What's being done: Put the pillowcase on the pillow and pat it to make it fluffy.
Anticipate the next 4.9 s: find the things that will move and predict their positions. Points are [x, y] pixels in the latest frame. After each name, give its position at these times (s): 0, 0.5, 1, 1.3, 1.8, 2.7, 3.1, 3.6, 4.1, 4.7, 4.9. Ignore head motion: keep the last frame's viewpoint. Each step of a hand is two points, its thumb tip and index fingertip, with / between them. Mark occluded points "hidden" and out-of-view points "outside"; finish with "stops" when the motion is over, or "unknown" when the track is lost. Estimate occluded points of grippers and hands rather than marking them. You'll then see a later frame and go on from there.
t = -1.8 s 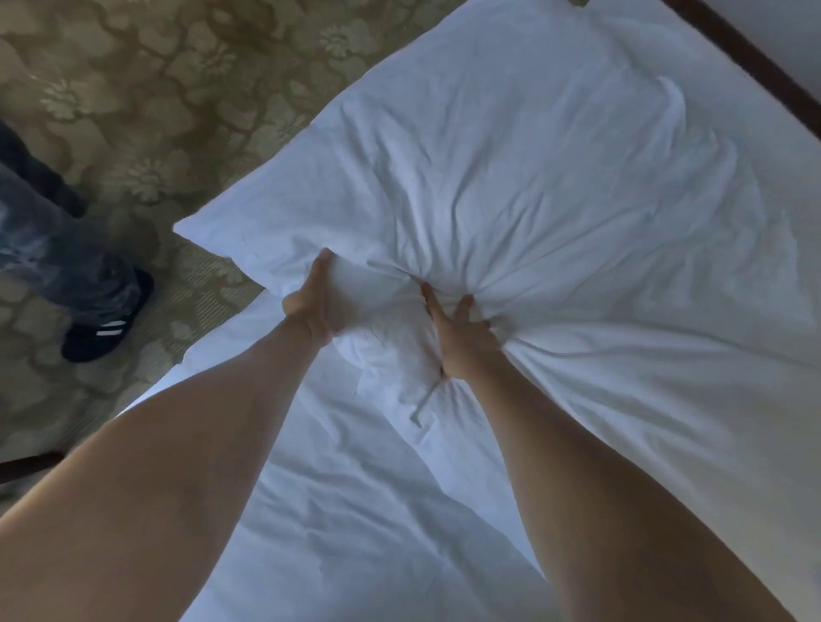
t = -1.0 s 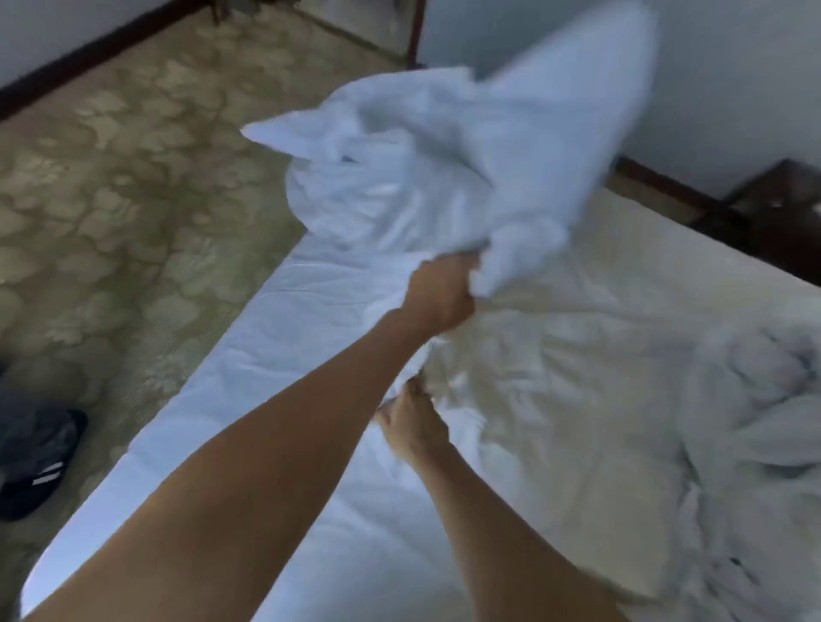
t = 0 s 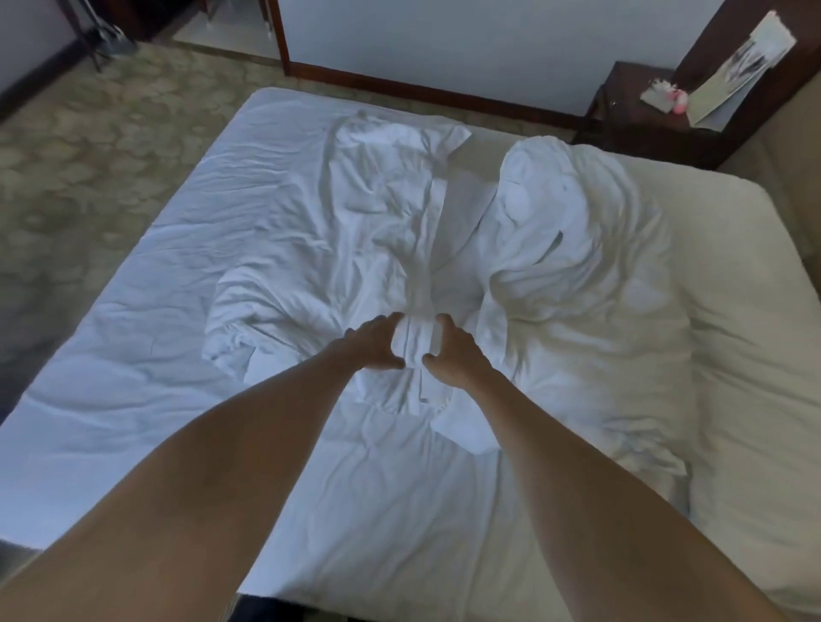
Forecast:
white duvet: [455, 289] [445, 284] [456, 274] [464, 278] [460, 278] [498, 309] [503, 300] [519, 298] [518, 309] [501, 288] [451, 269]
left hand: [403, 365]/[398, 312] [346, 378]/[364, 329] [395, 318]/[394, 313] [413, 372]/[420, 353] [507, 351]/[508, 330] [484, 430]/[481, 405] [567, 382]/[560, 342] [544, 418]/[536, 356] [540, 432]/[533, 370] [505, 381]/[493, 348] [431, 349]/[419, 309]
right hand: [426, 355]/[439, 316] [375, 392]/[394, 336] [409, 320]/[417, 316] [457, 383]/[457, 370] [544, 379]/[533, 370] [596, 437]/[594, 431] [603, 389]/[589, 377] [633, 409]/[685, 389] [652, 409]/[682, 429] [641, 303]/[647, 285] [542, 236]/[545, 212]

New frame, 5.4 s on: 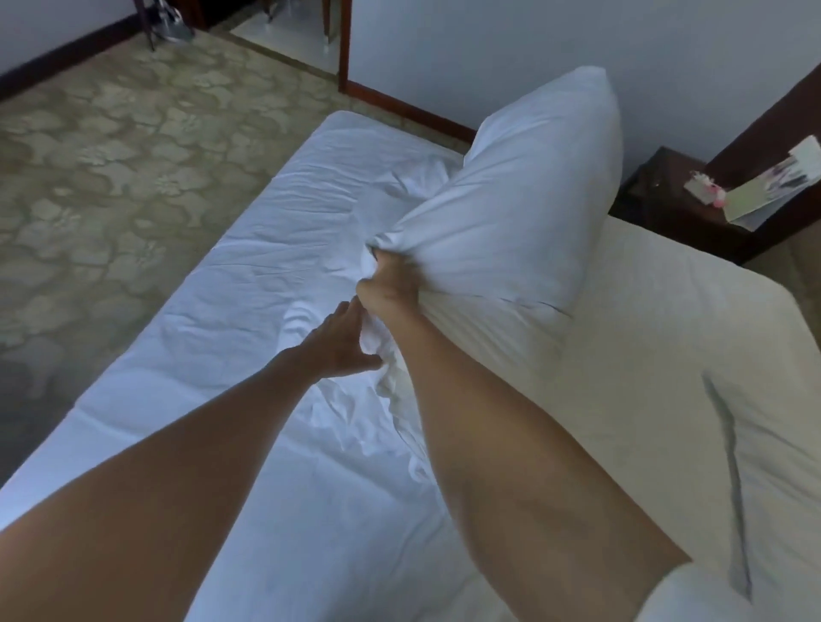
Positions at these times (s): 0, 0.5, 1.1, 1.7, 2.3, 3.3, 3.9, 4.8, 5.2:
white duvet: [455, 282] [452, 298] [460, 292] [446, 291] [472, 281] [419, 263] [408, 272] [408, 309] [404, 302]
left hand: [386, 361]/[370, 303] [364, 334]/[366, 329] [356, 344]/[360, 342] [300, 373]/[309, 377] [505, 272]/[514, 228] [400, 223]/[438, 173] [374, 230]/[411, 194] [370, 318]/[357, 284] [348, 295]/[298, 282]
right hand: [368, 286]/[365, 248] [393, 284]/[403, 309] [480, 271]/[493, 280] [425, 299]/[480, 256] [480, 312]/[487, 279] [466, 253]/[485, 201] [434, 239]/[450, 208] [424, 328]/[456, 316] [418, 327]/[468, 310]

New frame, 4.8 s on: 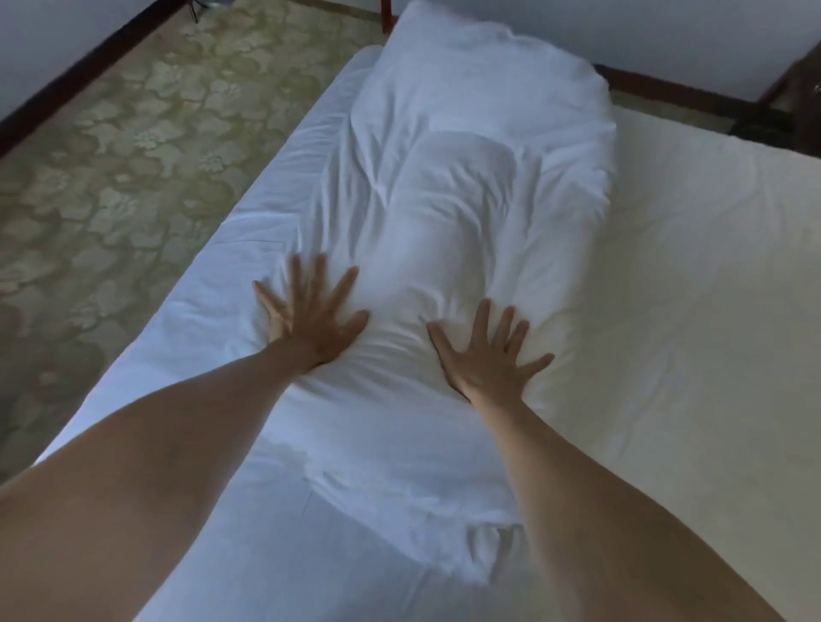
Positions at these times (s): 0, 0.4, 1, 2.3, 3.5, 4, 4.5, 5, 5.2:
white duvet: [436, 289] [435, 280] [447, 302] outside outside stops
left hand: [365, 310]/[349, 264] [346, 277]/[291, 262] [341, 287]/[300, 311] outside outside outside outside outside outside
right hand: [433, 324]/[486, 303] [433, 318]/[506, 292] [532, 320]/[546, 323] outside outside outside outside unknown

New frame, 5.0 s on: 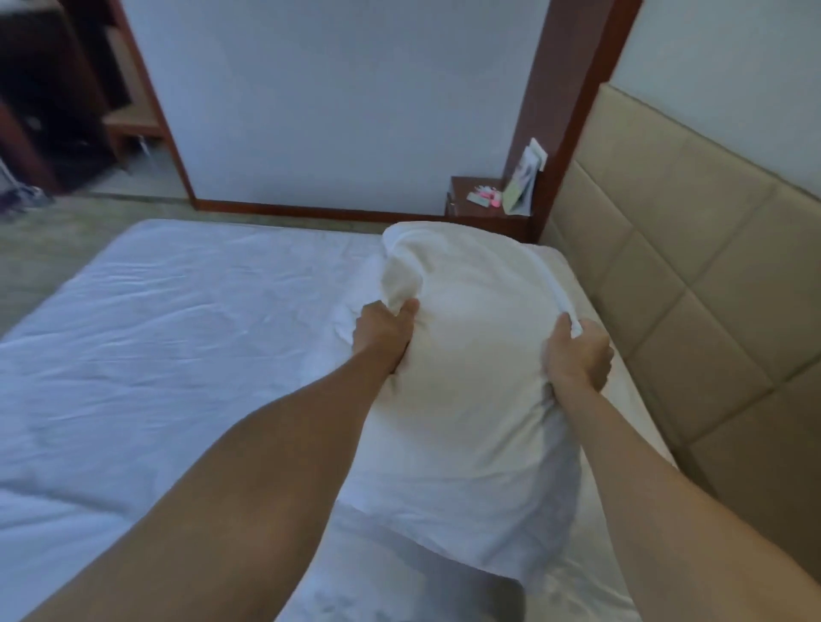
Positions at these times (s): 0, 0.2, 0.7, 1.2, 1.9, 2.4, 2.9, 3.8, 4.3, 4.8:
white duvet: [410, 577] [410, 577] [410, 577] [410, 577] [393, 418] [391, 423] [403, 431] [465, 429] [673, 453] [669, 468]
white pillow: [468, 391] [362, 376] [233, 418] stops
left hand: [413, 299]/[393, 317] [279, 279]/[261, 298] [174, 345]/[177, 337] [312, 411]/[300, 413] [341, 431]/[287, 433] [338, 424]/[300, 419] [362, 439]/[328, 436] [372, 402]/[348, 418] [605, 430]/[585, 458] [600, 453]/[577, 476]
right hand: [566, 315]/[560, 333] [433, 293]/[428, 311] [294, 342]/[295, 344] [385, 392]/[387, 396] [411, 440]/[456, 412] [407, 441]/[453, 421] [422, 450]/[470, 427] [483, 412]/[493, 417] [729, 425]/[745, 431] [720, 466]/[757, 457]

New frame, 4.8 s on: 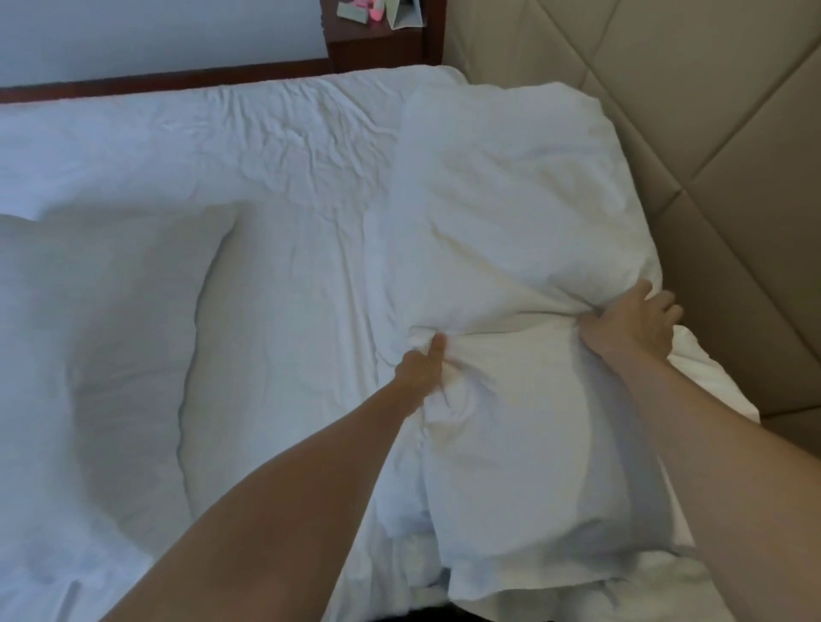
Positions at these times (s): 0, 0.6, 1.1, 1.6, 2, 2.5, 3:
white duvet: [520, 333] [533, 307] stops
white pillow: [90, 391] [90, 391] [90, 391] [92, 397] [131, 399] [398, 285] [557, 157]
left hand: [442, 330]/[428, 361] [172, 350]/[160, 367] outside outside outside outside/[119, 53] unknown
right hand: [592, 315]/[642, 293] [282, 324]/[311, 306] outside/[108, 373] [82, 358]/[123, 368] [142, 264]/[169, 288] [629, 33]/[570, 128] outside

